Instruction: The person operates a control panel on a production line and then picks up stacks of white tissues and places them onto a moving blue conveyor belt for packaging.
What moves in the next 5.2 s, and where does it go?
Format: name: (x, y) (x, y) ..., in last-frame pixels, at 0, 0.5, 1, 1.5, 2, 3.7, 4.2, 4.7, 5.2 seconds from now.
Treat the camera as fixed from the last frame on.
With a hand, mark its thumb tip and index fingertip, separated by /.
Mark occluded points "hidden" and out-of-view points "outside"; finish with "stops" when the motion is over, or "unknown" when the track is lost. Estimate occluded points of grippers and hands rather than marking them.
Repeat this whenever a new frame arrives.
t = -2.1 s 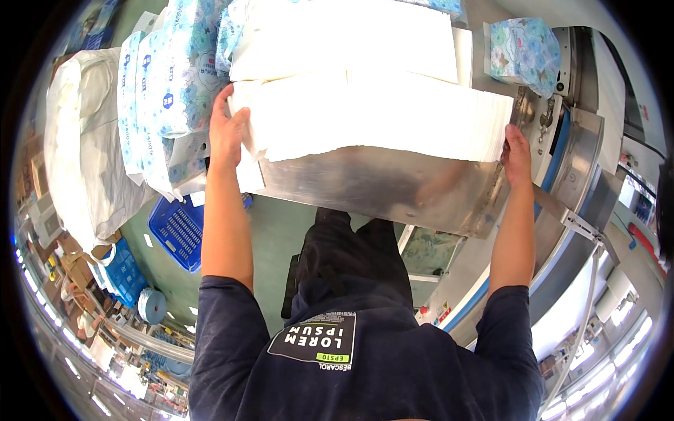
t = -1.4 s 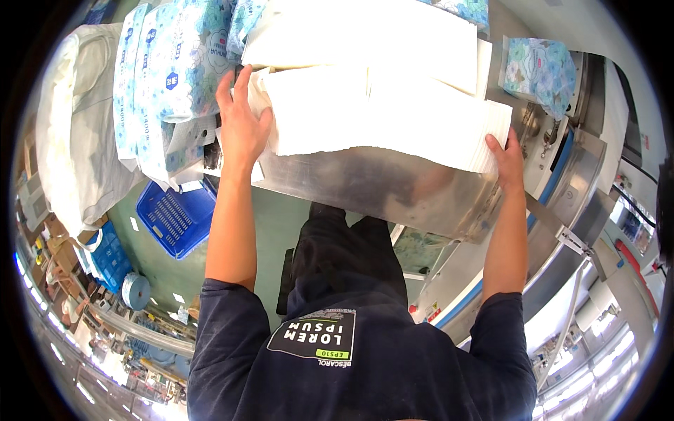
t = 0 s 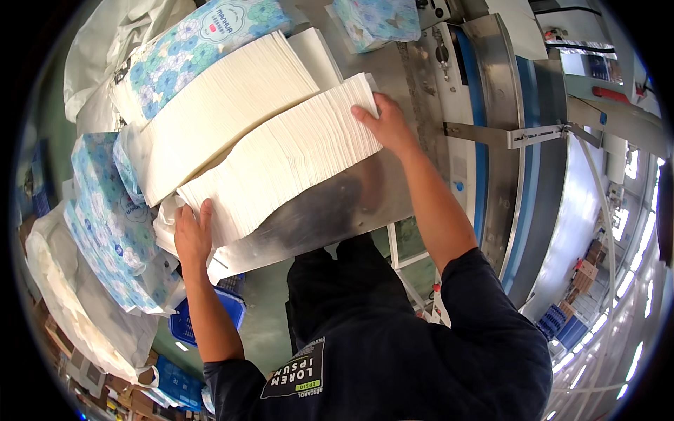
long stack of white folded tissues: (279, 158) (296, 145) (287, 149) (287, 160) (328, 198) (273, 153) (283, 138) stops
thick stack of white folded tissues: hidden hidden hidden hidden hidden (516, 268) (516, 268) (500, 258) (521, 300)
left hand: (205, 202)/(196, 214) (219, 197)/(202, 190) (225, 197)/(205, 188) (253, 204)/(219, 187) (266, 244)/(253, 223) (229, 207)/(188, 185) (477, 263)/(492, 248) (480, 275)/(489, 281) (498, 324)/(503, 329)
right hand: (353, 109)/(363, 95) (365, 90)/(370, 96) (358, 96)/(364, 92) (337, 141)/(358, 106) (409, 179)/(414, 151) (324, 123)/(348, 93) (532, 257)/(541, 251) (515, 248)/(526, 244) (537, 297)/(544, 286)

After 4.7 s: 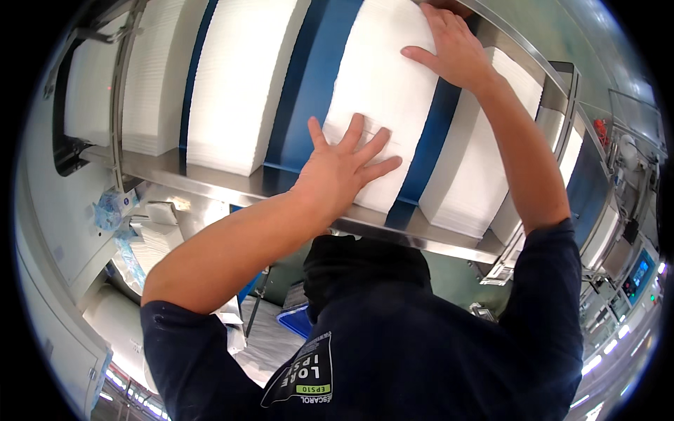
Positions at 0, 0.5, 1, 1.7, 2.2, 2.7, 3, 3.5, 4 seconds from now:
thick stack of white folded tissues: (381, 100) (493, 134) (382, 353) outside hidden hidden hidden hidden hidden
small blue floral plastic tissue pack: (113, 208) (113, 208) (113, 208) (113, 208) (113, 208) (113, 208) (113, 208) (113, 208) (105, 195)
left hand: (348, 178)/(398, 155) (440, 252)/(485, 243) (390, 383)/(410, 377) outside (318, 354)/(310, 352) (238, 349)/(229, 338) (203, 309)/(200, 303) (149, 260)/(140, 259) (120, 207)/(113, 202)
right hand: (407, 44)/(423, 10) (535, 84)/(542, 33) (448, 342)/(461, 256) outside (294, 338)/(283, 330) (246, 245)/(249, 237) (185, 181)/(188, 170) (125, 183)/(124, 169) (116, 209)/(109, 217)

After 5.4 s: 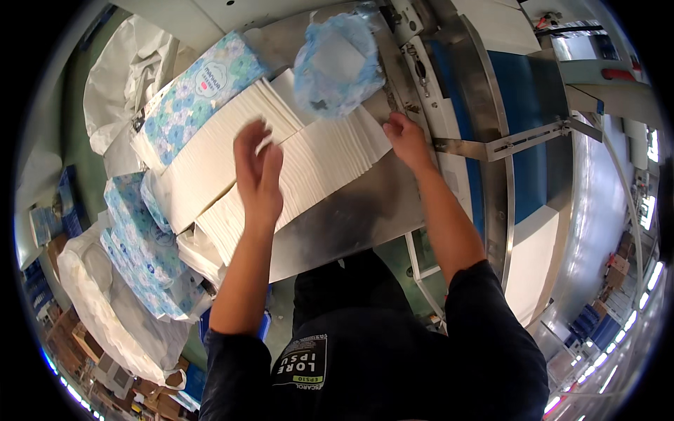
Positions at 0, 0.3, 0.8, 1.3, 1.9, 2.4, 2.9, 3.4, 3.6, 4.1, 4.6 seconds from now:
long stack of white folded tissues: (295, 172) (283, 184) (273, 194) (276, 189) (330, 217) (329, 214) (330, 223) (328, 220) (326, 219) (295, 206) (381, 215)
left hand: (275, 148)/(261, 123) (213, 256)/(194, 250) (225, 250)/(206, 239) (245, 216)/(229, 206) (270, 255)/(257, 236) (285, 256)/(275, 244) (273, 262)/(261, 248) (265, 264)/(257, 249) (262, 263)/(252, 248) (265, 241)/(258, 227) (306, 254)/(323, 211)
right hand: (384, 124)/(391, 116) (366, 116)/(381, 109) (349, 133)/(356, 122) (314, 161)/(333, 130) (388, 198)/(397, 169) (381, 213)/(385, 189) (409, 153)/(422, 118) (400, 161)/(401, 145) (402, 164)/(408, 153) (399, 186)/(382, 167) (429, 332)/(492, 266)

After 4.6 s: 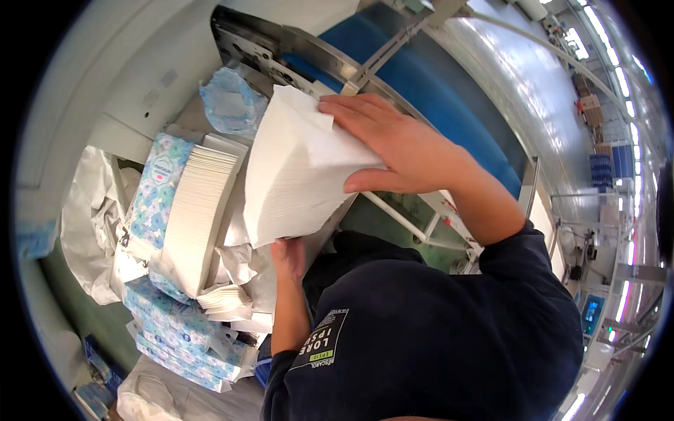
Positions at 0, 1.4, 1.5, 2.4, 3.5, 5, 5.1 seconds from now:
long stack of white folded tissues: (298, 168) (336, 271) (329, 282) (375, 304) (379, 263) (342, 304) (346, 295)
left hand: (278, 240)/(278, 209) (259, 302)/(267, 260) (258, 315)/(265, 271) (284, 286)/(295, 241) (287, 275)/(290, 230) unknown
right hand: (349, 186)/(331, 105) (499, 96)/outside (473, 55)/outside unknown

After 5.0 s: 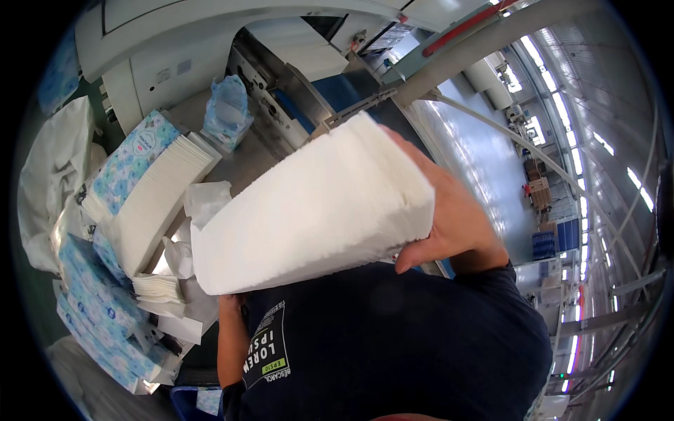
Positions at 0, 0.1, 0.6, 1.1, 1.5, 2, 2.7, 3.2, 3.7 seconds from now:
long stack of white folded tissues: (316, 210) (319, 207) (261, 208) (260, 244) (261, 243) (295, 237) (320, 266) (319, 271) (295, 301)
crumpled white tissue sheets: hidden hidden hidden hidden hidden (274, 161) (328, 190) (368, 182) (191, 176)
right hand: (396, 276)/(384, 128) (393, 267)/(376, 131) (327, 202)/(309, 147) (294, 206)/(286, 187) (304, 195)/(288, 187) (309, 193)/(287, 195) (280, 219)/(264, 222) (279, 227)/(263, 227) (281, 232)/(264, 233)

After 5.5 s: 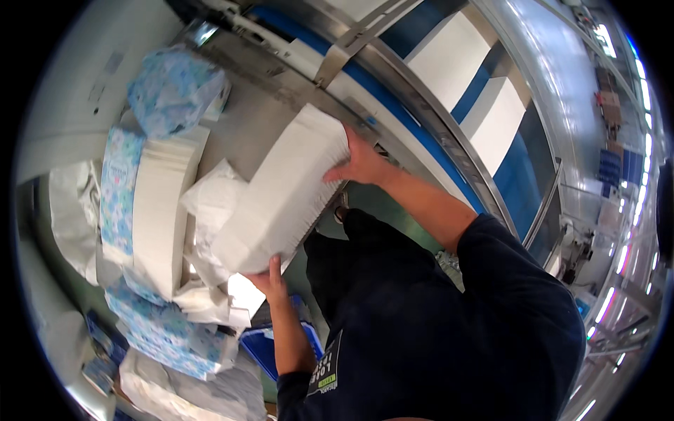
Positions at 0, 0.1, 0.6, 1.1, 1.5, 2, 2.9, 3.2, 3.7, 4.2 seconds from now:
long stack of white folded tissues: (282, 192) (292, 196) (295, 203) (402, 268) (389, 260) (355, 248) (313, 246) (320, 253) (336, 255) (378, 240)
small blue floral plastic tissue pack: (177, 92) (177, 92) (177, 92) (177, 92) (177, 92) (174, 99) (166, 123) (168, 120) (204, 91) (246, 61)
left hand: (275, 254)/(241, 248) (275, 255)/(246, 247) (275, 269)/(231, 260) (493, 354)/(476, 310) (187, 183)/(195, 116) (177, 103)/(177, 84) (177, 97)/(172, 83) (178, 100)/(171, 88) (181, 92)/(172, 71) (143, 93)/(173, 51)
right hand: (325, 179)/(325, 123) (336, 184)/(335, 126) (340, 190)/(342, 141) (390, 189)/(353, 182) (404, 185)/(358, 182) (365, 171)/(337, 174) (342, 179)/(318, 172) (342, 189)/(321, 176) (360, 179)/(324, 175) (370, 168)/(342, 159)

